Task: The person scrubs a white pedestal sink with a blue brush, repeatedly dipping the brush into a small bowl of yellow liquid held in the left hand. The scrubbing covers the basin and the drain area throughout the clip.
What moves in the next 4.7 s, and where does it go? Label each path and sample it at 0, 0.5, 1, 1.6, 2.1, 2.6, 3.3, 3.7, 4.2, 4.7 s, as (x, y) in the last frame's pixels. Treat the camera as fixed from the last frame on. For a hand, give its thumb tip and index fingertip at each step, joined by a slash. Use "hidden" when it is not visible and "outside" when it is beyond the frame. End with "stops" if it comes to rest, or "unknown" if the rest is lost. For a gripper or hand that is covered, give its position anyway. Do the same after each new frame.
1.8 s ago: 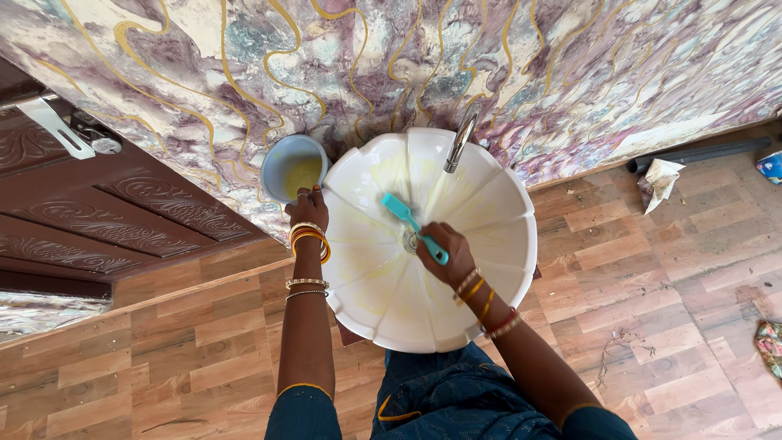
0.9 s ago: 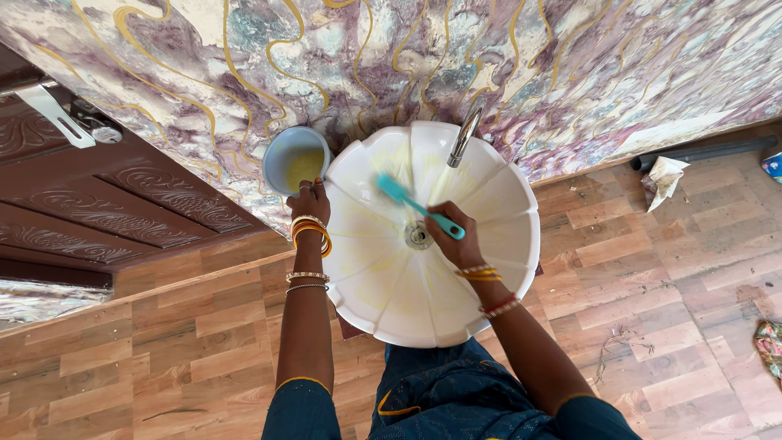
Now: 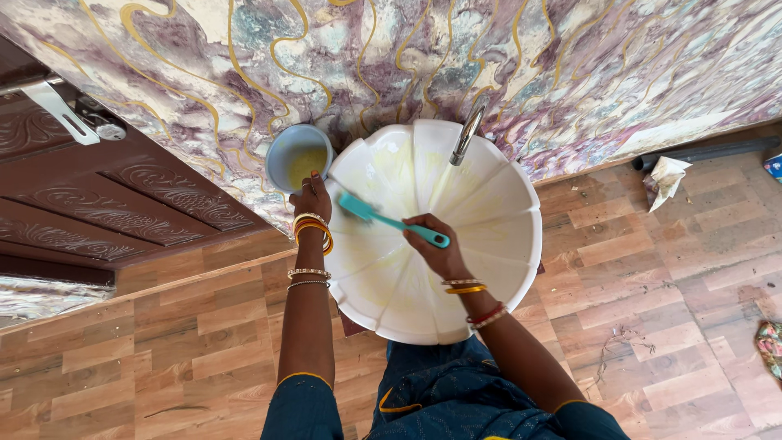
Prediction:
teal scrub brush: (395, 224) (411, 258) (418, 262) (403, 323) (416, 309) (439, 297) (422, 310) (443, 289) (443, 273) (461, 265)
right hand: (409, 235)/(408, 226) (415, 269)/(421, 260) (416, 283)/(424, 272) (416, 339)/(419, 323) (423, 324)/(431, 313) (434, 312)/(448, 305) (417, 333)/(431, 319) (434, 303)/(449, 295) (439, 296)/(450, 283) (462, 287)/(467, 273)

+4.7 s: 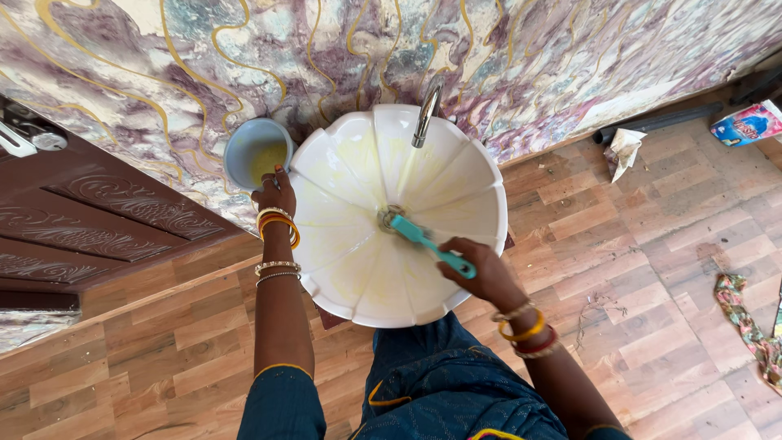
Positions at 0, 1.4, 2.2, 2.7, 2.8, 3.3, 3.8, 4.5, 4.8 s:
teal scrub brush: (433, 247) (453, 190) (464, 195) (444, 206) (427, 223) (445, 181) (404, 195) (392, 168) (385, 203)
right hand: (436, 268)/(440, 253) (462, 207)/(464, 193) (463, 217)/(470, 205) (441, 227)/(450, 216) (431, 243)/(439, 231) (443, 199)/(454, 189) (403, 217)/(412, 206) (392, 193)/(399, 180) (383, 223)/(389, 210)

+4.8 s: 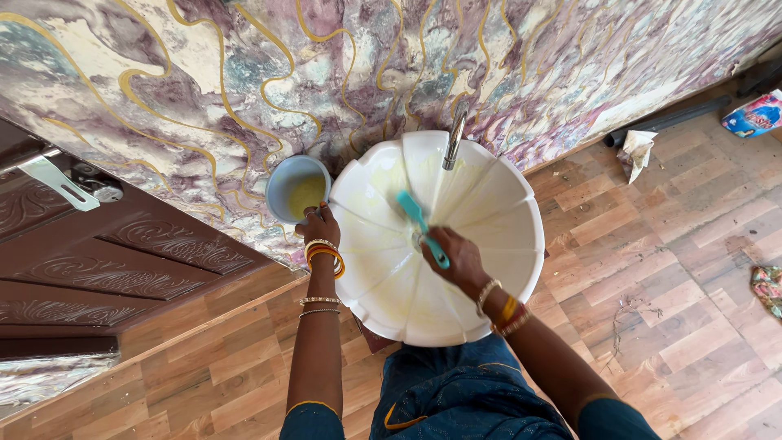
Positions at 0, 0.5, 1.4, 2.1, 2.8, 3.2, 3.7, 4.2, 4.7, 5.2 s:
teal scrub brush: (423, 227) (401, 213) (388, 224) (418, 266) (393, 302) (412, 320) (437, 317) (414, 288) (443, 267) (447, 262)
left hand: (323, 204)/(313, 211) (315, 201)/(305, 206) (312, 202)/(308, 205) (303, 201)/(300, 205) (302, 200)/(298, 208) (306, 201)/(308, 204) (310, 199)/(307, 204) stops
right hand: (423, 246)/(428, 234) (403, 235)/(409, 221) (387, 242)/(396, 233) (419, 275)/(426, 268) (405, 315)/(407, 307) (427, 337)/(427, 328) (443, 325)/(449, 321) (407, 307)/(420, 296) (440, 284)/(449, 273) (451, 289)/(453, 273)

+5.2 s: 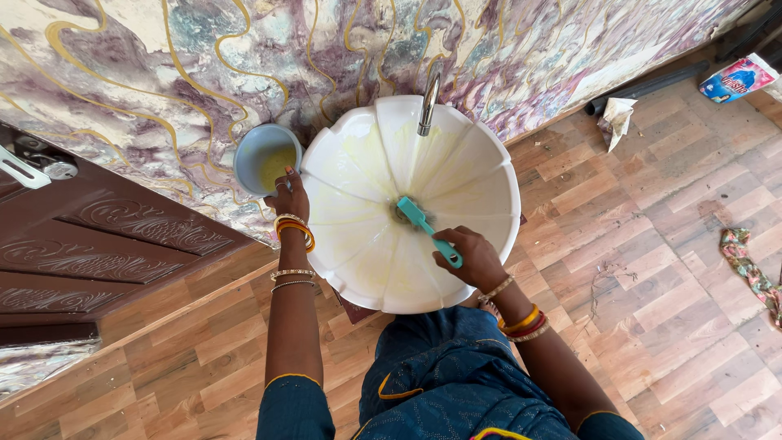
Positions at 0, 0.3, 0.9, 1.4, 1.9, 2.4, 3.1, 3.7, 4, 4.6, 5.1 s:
teal scrub brush: (430, 231) (486, 224) (442, 210) (467, 188) (469, 155) (460, 165) (453, 213) (491, 208) (507, 197) (511, 195) (492, 216)
left hand: (288, 170)/(285, 177) (289, 168)/(282, 175) (292, 167)/(284, 175) (296, 168)/(284, 175) (300, 170)/(286, 178) stops
right hand: (435, 258)/(437, 242) (493, 239)/(492, 221) (458, 223)/(456, 209) (481, 200)/(478, 183) (471, 182)/(474, 166) (461, 192)/(464, 175) (458, 231)/(463, 217) (499, 225)/(501, 209) (521, 206)/(516, 195) (523, 205)/(519, 194) (501, 226)/(498, 214)

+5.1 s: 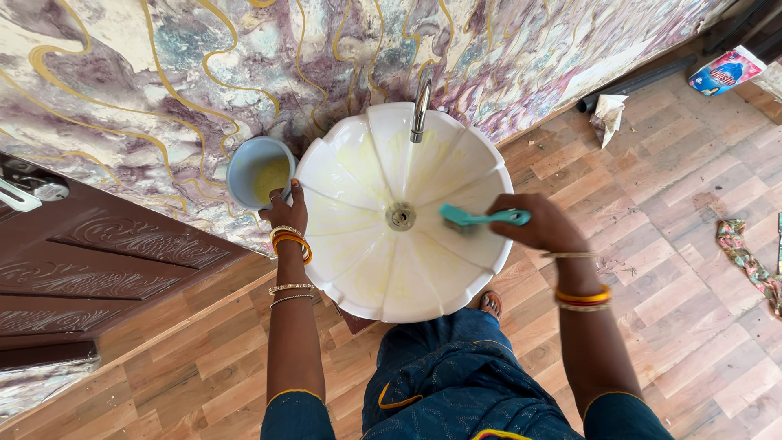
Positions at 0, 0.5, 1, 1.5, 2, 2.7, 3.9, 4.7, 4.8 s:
teal scrub brush: (484, 219) (455, 231) (433, 244) (418, 242) (400, 257) (389, 239) (395, 186) (423, 208) (431, 167)
left hand: (295, 178)/(280, 188) (295, 179)/(279, 187) (294, 180)/(280, 190) (292, 179)/(279, 190) (294, 181)/(278, 191) (279, 182)/(276, 190) (292, 186)/(283, 192) stops
right hand: (494, 229)/(491, 217) (458, 242)/(459, 230) (437, 265)/(440, 253) (415, 257)/(425, 253) (390, 273)/(403, 265) (388, 261)/(393, 246) (398, 208)/(401, 195) (423, 228)/(428, 214) (430, 191)/(437, 176)

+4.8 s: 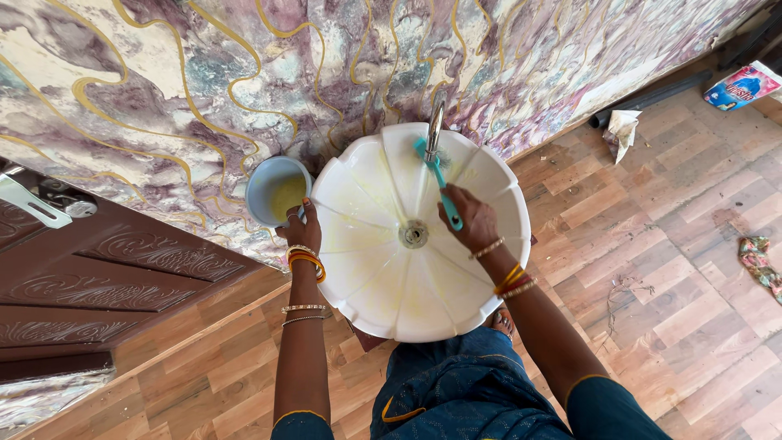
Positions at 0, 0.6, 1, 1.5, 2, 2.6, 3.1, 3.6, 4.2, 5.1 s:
teal scrub brush: (440, 182) (421, 222) (416, 211) (435, 245) (454, 230) (494, 232) (481, 220) (476, 243) (446, 259) (428, 262)
right hand: (439, 205)/(445, 190) (426, 243)/(427, 227) (419, 235)/(423, 218) (439, 269)/(444, 255) (451, 248)/(454, 235) (491, 256)/(496, 240) (494, 232)/(488, 218) (479, 258)/(483, 247) (452, 275)/(451, 265) (430, 266)/(430, 261)

